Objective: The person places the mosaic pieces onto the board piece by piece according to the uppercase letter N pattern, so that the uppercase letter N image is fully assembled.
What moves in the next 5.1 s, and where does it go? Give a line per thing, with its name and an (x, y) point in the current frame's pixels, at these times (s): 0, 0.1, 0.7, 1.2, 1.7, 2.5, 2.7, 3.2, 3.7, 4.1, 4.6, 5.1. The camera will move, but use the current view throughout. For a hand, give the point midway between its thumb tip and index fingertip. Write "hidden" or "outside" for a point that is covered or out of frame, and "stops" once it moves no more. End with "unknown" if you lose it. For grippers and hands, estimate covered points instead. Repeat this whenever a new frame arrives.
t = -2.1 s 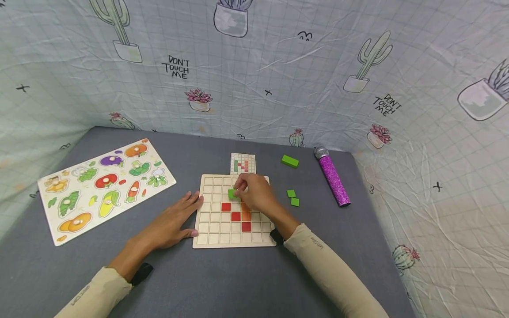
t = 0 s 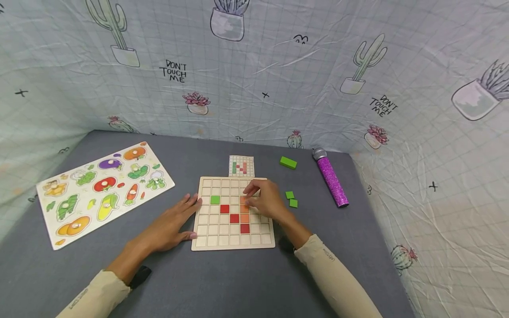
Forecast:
green square mosaic tile: (289, 195) (289, 195) (289, 195) (289, 195) (288, 194) (257, 199) (247, 202) (224, 208) (214, 209) stops
right hand: (243, 198) (249, 198) (281, 195) (288, 194) (286, 193) (257, 197) (246, 200) (224, 207) (215, 208) (216, 209) (229, 202) (254, 199)

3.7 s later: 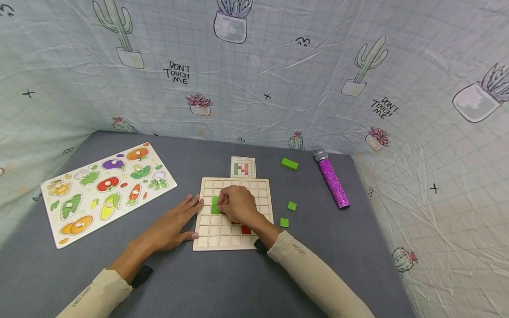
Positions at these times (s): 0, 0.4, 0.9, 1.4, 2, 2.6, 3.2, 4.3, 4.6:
green square mosaic tile: (292, 206) (292, 206) (292, 206) (292, 206) (292, 206) (292, 206) (283, 205) (243, 216) (233, 217)
right hand: (217, 209) (218, 209) (231, 203) (256, 199) (283, 201) (290, 205) (282, 203) (243, 214) (233, 216)

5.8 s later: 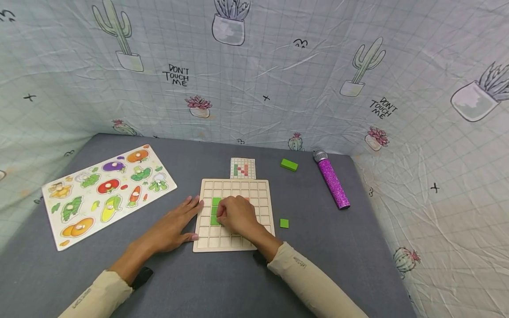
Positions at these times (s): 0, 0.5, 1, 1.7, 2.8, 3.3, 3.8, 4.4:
green square mosaic tile: (284, 223) (284, 223) (284, 223) (284, 223) (284, 224) (279, 222) (259, 226) (229, 229)
right hand: (217, 220) (223, 219) (240, 217) (269, 219) (281, 225) (277, 223) (259, 225) (232, 228)

